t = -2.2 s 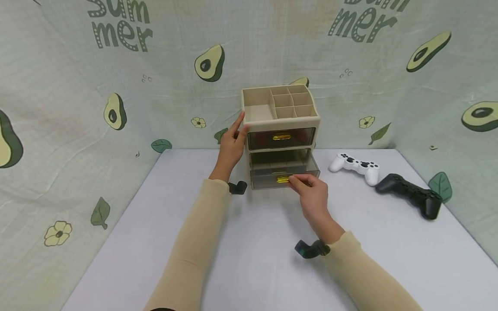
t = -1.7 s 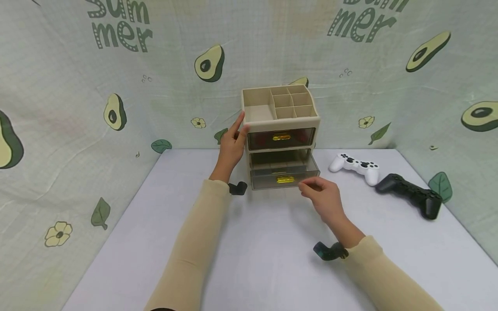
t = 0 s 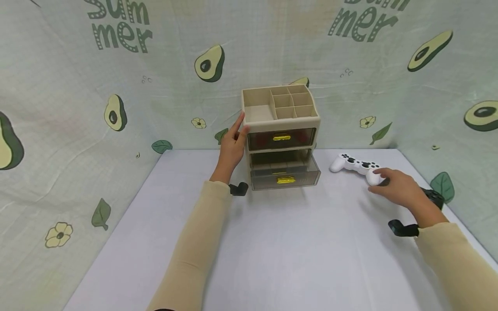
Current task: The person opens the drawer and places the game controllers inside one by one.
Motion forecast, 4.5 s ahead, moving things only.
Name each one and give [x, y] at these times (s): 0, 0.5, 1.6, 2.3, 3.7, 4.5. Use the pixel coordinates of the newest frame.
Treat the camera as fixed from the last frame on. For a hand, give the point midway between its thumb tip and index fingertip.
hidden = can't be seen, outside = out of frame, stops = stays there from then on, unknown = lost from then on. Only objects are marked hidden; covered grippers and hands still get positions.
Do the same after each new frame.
black game controller: [425, 195] [405, 188] [407, 189] [407, 190] [391, 180] [375, 167]
right hand: [377, 182] [391, 182] [409, 185] [409, 185] [392, 176] [375, 162]

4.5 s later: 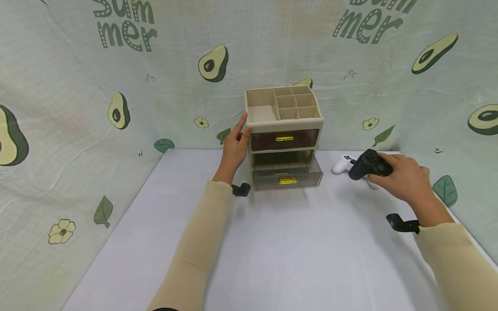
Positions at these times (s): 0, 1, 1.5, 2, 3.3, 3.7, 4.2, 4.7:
black game controller: [380, 168] [353, 152] [338, 148] [324, 147] [290, 151] [285, 154] [284, 157] [282, 158]
right hand: [378, 164] [352, 150] [337, 145] [322, 144] [287, 149] [282, 153] [280, 157] [278, 159]

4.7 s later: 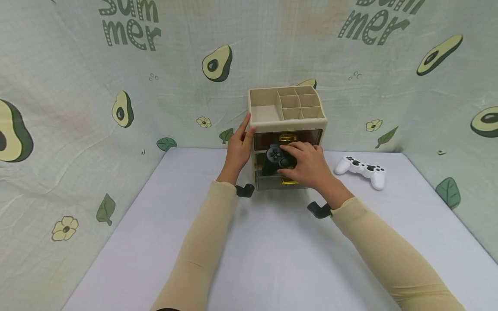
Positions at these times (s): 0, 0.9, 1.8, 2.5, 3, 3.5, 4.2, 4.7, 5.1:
black game controller: [286, 159] [283, 164] [281, 169] [282, 170] stops
right hand: [281, 160] [280, 164] [278, 169] [283, 166] [294, 166] [306, 170] [307, 181] [303, 183] [303, 184]

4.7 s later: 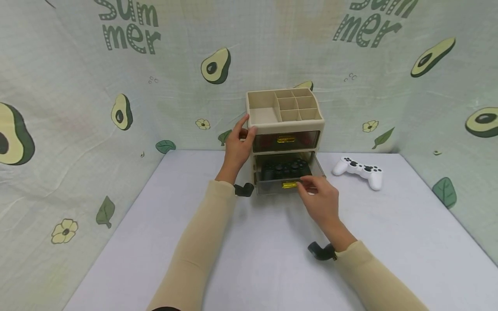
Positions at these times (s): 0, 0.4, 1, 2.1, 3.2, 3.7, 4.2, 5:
translucent drawer with yellow handle: [289, 180] [289, 179] [289, 178] [287, 170] [285, 163] stops
right hand: [302, 182] [301, 183] [299, 182] [295, 170] [292, 159] [290, 156] [290, 156] [294, 159]

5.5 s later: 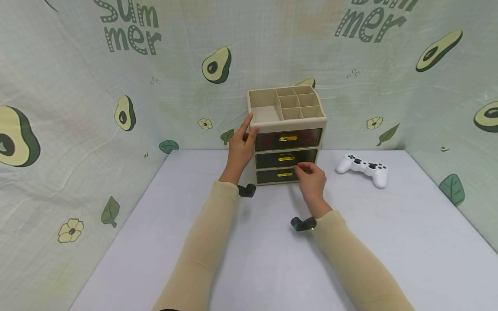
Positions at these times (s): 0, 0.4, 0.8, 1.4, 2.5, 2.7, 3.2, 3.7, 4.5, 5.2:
translucent drawer with yellow handle: [286, 175] [286, 175] [285, 176] [285, 176] [285, 180] [286, 182] [287, 185] [289, 189] [290, 193] [290, 194]
right hand: [299, 166] [298, 170] [294, 172] [291, 171] [293, 180] [294, 182] [295, 186] [296, 191] [299, 198] [300, 201]

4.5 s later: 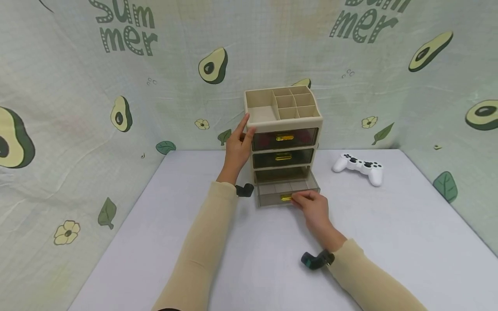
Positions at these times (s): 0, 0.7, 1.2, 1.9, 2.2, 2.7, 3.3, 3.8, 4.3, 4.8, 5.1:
right hand: [296, 197] [297, 200] [312, 193] [331, 178] [337, 174] [346, 168] [354, 162] stops

